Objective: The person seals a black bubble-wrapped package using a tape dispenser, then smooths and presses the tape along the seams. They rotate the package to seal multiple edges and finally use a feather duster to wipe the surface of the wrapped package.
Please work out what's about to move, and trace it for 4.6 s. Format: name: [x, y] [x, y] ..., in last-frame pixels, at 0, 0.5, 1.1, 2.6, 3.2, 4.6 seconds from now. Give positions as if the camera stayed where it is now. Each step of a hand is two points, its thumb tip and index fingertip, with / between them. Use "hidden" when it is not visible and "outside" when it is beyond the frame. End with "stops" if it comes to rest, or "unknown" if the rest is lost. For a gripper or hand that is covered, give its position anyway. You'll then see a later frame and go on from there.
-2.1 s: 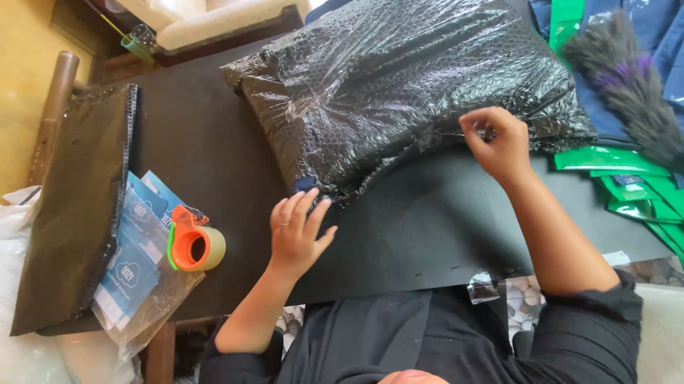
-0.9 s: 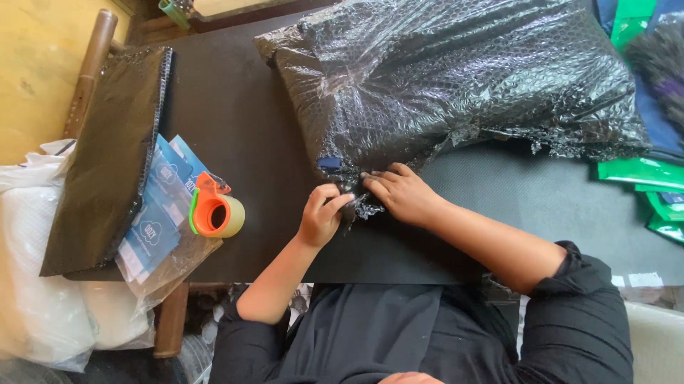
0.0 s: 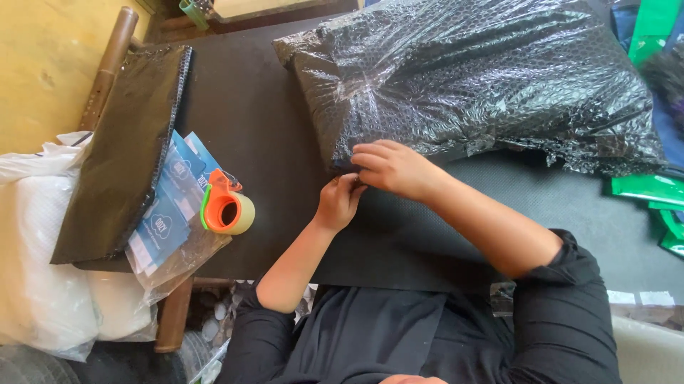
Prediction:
black bubble-wrapped package: [460, 91] [461, 84] [462, 88] [445, 98] [463, 96] [467, 84]
piece of clear tape: [655, 299] [655, 299] [655, 299] [660, 304] [408, 198] hidden
left hand: [363, 183]/[357, 178] [364, 173]/[349, 164] [352, 157]/[348, 154] [347, 160]/[337, 171] stops
right hand: [357, 173]/[364, 174] [360, 168]/[363, 164] [355, 152]/[359, 122] outside [411, 194]/[415, 189] [369, 162]/[357, 155]

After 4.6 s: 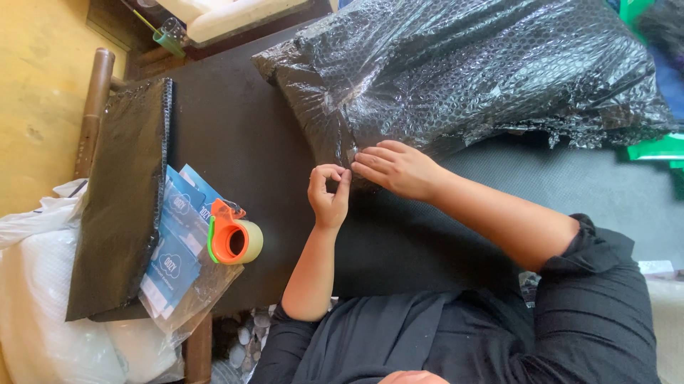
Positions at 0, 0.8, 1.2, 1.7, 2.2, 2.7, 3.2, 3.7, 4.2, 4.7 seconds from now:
black bubble-wrapped package: [454, 75] [451, 70] [431, 80] [403, 82] [398, 87] [403, 87] [399, 90] [404, 86] [406, 87] [410, 85]
left hand: [347, 168]/[338, 183] [379, 188]/[353, 157] [333, 179]/[320, 155] [408, 212]/[420, 196] [473, 185]/[481, 181] [469, 208]/[474, 207] [465, 213]/[478, 204] [464, 222]/[462, 224] [507, 200]/[492, 201] [495, 182]/[498, 169]
right hand: [368, 171]/[355, 166] [372, 175]/[353, 136] [566, 123]/[584, 89] [521, 198]/[534, 184] [515, 193]/[559, 173] [503, 209]/[526, 189] [538, 236]/[523, 219] [515, 231]/[490, 196] [479, 223]/[486, 190] [494, 202]/[526, 195]

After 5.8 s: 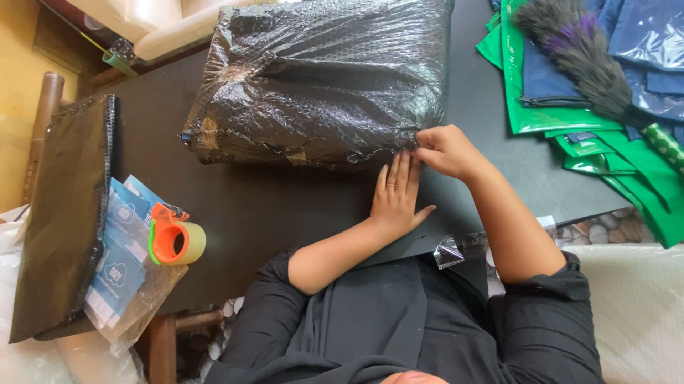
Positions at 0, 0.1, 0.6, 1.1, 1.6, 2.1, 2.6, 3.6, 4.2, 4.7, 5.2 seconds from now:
black bubble-wrapped package: [323, 85] [322, 85] [320, 83] [319, 87] [315, 88] [311, 86] [309, 79] [315, 80] [324, 78] [327, 68] [317, 76]
piece of clear tape: [546, 222] [546, 222] [546, 222] [546, 222] [539, 223] [428, 188] hidden hidden hidden hidden hidden
left hand: [435, 206]/[417, 161] [441, 206]/[420, 159] [441, 197]/[420, 158] [443, 201]/[417, 159] [452, 205]/[421, 158] [448, 206]/[422, 159] [449, 207]/[424, 173] [445, 202]/[423, 167] [391, 190]/[385, 153] [399, 188]/[401, 158] [366, 191]/[346, 151]
right hand: [418, 153]/[432, 156] [419, 152]/[434, 157] [456, 141]/[458, 149] [562, 242]/[544, 234] [552, 224]/[556, 229] [418, 185]/[427, 188] [390, 135]/[395, 147] [392, 154]/[389, 138] [437, 143]/[439, 132] [412, 156]/[418, 157] [375, 195]/[393, 151]

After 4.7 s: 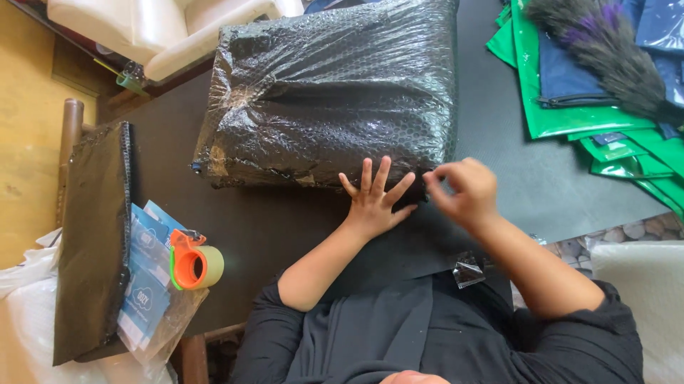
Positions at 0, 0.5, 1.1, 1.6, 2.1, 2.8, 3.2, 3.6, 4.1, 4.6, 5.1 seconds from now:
black bubble-wrapped package: [331, 96] [321, 109] [294, 138] [346, 117] [340, 112] [341, 114] [344, 117] [348, 111] [348, 107] [347, 113] [349, 113]
navy blue bag strap: hidden [348, 7] [375, 45] [438, 216] [400, 227] [364, 233] [340, 172] hidden hidden hidden hidden
left hand: [414, 203]/[414, 176] [380, 213]/[357, 173] [347, 253]/[299, 212] [214, 203]/[170, 193] [264, 214]/[275, 204] [340, 169]/[345, 162] [292, 139]/[300, 132] [339, 176]/[339, 165] [346, 188]/[351, 181] [354, 194]/[358, 181] [363, 199]/[359, 180]
right hand: [426, 175]/[432, 175] [389, 220]/[406, 171] [404, 125]/[422, 112] [371, 305]/[342, 271] [442, 243]/[431, 215] [385, 245]/[381, 237] [361, 179]/[356, 170] [347, 140]/[358, 124] [408, 156]/[423, 135] [417, 159]/[412, 164] [418, 192]/[411, 160]

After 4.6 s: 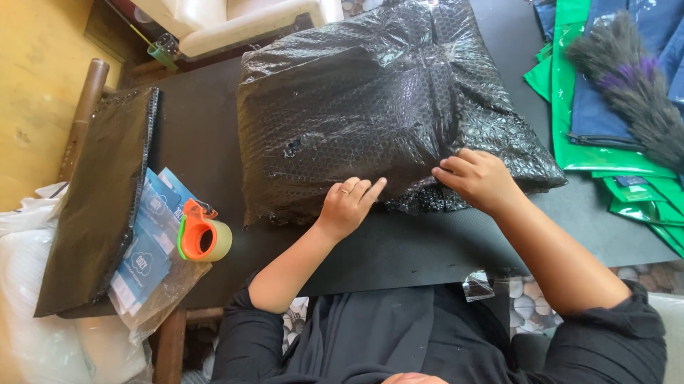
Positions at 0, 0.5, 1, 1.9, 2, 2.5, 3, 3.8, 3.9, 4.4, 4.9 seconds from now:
black bubble-wrapped package: [385, 115] [384, 117] [384, 118] [381, 116] [381, 115] [384, 110] [386, 104] [380, 108] [379, 109] [378, 112] [368, 117]
left hand: [374, 195]/[382, 183] [379, 203]/[380, 183] [383, 192]/[389, 185] [388, 188]/[389, 178] [385, 187]/[385, 181] [393, 175]/[381, 164] [386, 165]/[379, 160] [385, 163]/[379, 161] [384, 164]/[378, 162] [383, 162]/[379, 162] [389, 165]/[380, 161]
right hand: [445, 170]/[439, 174] [438, 203]/[436, 172] [430, 213]/[418, 200] [415, 159]/[417, 159] [416, 154]/[417, 156] [415, 150]/[422, 151] [441, 159]/[446, 151] [457, 154]/[486, 144] [463, 156]/[491, 139] [598, 278]/[619, 280] [550, 290]/[552, 296]

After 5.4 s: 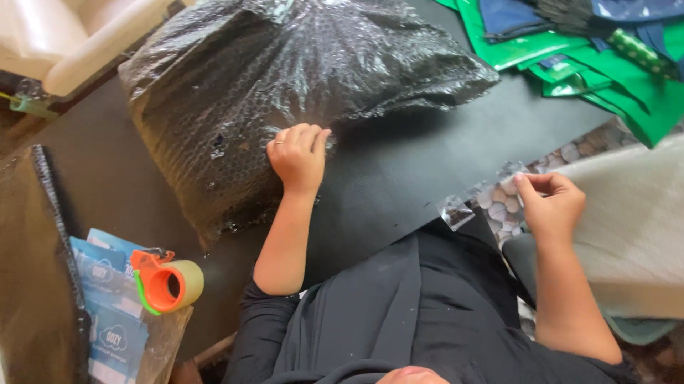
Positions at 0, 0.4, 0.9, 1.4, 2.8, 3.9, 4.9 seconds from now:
black bubble-wrapped package: [289, 96] [291, 88] [289, 84] [291, 79] [301, 69] [280, 92] [274, 109]
piece of clear tape: [513, 181] [448, 197] [330, 138] hidden hidden hidden hidden
left hand: [330, 131]/[318, 132] [321, 130]/[316, 134] [322, 131]/[317, 131] [317, 130]/[315, 129] [231, 172]/[211, 160] [228, 214]/[183, 221] [390, 172]/[388, 179]
right hand: [519, 177]/[527, 178] [426, 194]/[437, 195] [347, 139]/[342, 131] [325, 131]/[330, 124] [343, 119]/[328, 109] [452, 156]/[438, 144] [450, 188]/[446, 166]

